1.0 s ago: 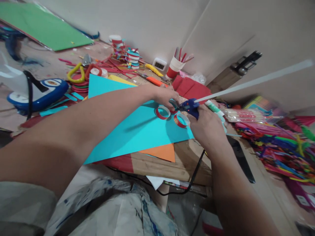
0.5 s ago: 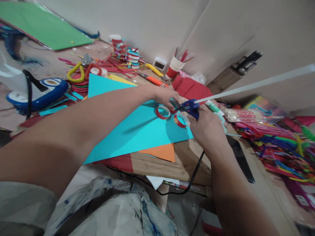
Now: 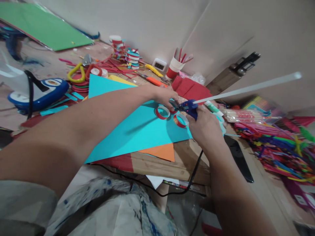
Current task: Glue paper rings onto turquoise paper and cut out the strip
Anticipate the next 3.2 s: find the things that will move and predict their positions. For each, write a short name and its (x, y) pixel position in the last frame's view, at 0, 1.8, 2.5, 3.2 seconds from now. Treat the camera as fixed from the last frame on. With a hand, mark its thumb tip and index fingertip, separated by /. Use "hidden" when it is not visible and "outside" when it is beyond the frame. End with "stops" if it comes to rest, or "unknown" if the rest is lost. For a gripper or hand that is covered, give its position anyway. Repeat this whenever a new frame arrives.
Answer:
blue hot glue gun: (188, 108) (221, 105) (230, 106) (218, 107)
large turquoise paper sheet: (134, 125) (134, 125) (134, 125) (138, 114)
red and white paper ring: (174, 106) (173, 107) (174, 108) (181, 110)
red and white paper ring: hidden hidden (172, 95) (183, 97)
orange paper sheet: (162, 152) (162, 152) (162, 152) (151, 149)
left hand: (172, 111)/(180, 108) (174, 110)/(177, 102) (172, 101)/(169, 98) (165, 148)/(165, 131)
right hand: (187, 113)/(188, 106) (213, 106)/(213, 111) (223, 106)/(220, 107) (211, 106)/(209, 111)

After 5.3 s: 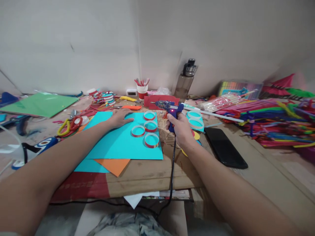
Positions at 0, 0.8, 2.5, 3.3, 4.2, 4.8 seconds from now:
blue hot glue gun: hidden (174, 108) (166, 120) (166, 118) (167, 117) (168, 116)
large turquoise paper sheet: (121, 136) (117, 145) (113, 143) (113, 143) (116, 139) (122, 129)
red and white paper ring: (138, 131) (134, 142) (131, 139) (127, 129) (129, 129) (128, 121)
red and white paper ring: (152, 140) (143, 160) (143, 153) (143, 153) (146, 149) (149, 133)
red and white paper ring: (151, 127) (151, 141) (147, 136) (147, 136) (150, 133) (148, 121)
red and white paper ring: (150, 116) (156, 128) (149, 124) (149, 124) (151, 121) (146, 112)
left hand: (133, 119)/(134, 113) (139, 120)/(141, 113) (130, 148)/(138, 136) (137, 127)/(134, 128) (124, 116)/(126, 113) (122, 110)/(121, 108)

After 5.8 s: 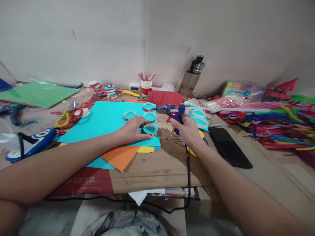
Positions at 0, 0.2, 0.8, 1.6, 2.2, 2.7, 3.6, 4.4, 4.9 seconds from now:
blue hot glue gun: (174, 113) (174, 113) (174, 113) (173, 114) (173, 116) (173, 116) (173, 115) (173, 114) (172, 119)

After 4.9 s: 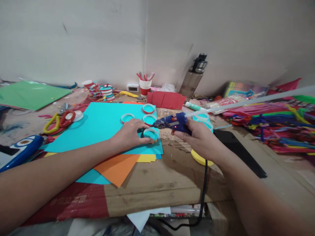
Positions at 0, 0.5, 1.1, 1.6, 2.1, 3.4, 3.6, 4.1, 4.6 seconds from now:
blue hot glue gun: (175, 123) (165, 129) stops
right hand: (173, 129)/(171, 126) (165, 136)/(168, 138) (165, 135)/(166, 134) (167, 137)/(165, 135) (163, 137)/(165, 139) (170, 138)/(165, 133) (172, 140)/(167, 137) (169, 136)/(166, 134) (162, 137)/(163, 136)

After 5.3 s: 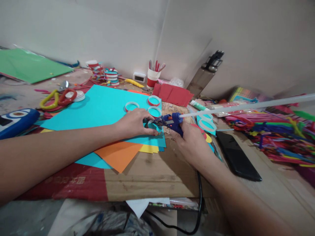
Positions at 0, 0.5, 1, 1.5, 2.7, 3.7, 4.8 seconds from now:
blue hot glue gun: (171, 122) (174, 122) (171, 123) (178, 120) (175, 120) (174, 122) (172, 123)

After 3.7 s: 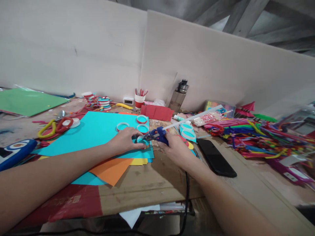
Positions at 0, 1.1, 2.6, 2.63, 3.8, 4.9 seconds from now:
blue hot glue gun: (158, 135) (156, 136) (157, 135) (157, 136) (147, 135) (150, 133)
right hand: (158, 141)/(160, 140) (158, 141)/(157, 140) (159, 141)/(157, 138) (159, 141)/(157, 138) (156, 141)/(152, 138) (155, 139)/(153, 135)

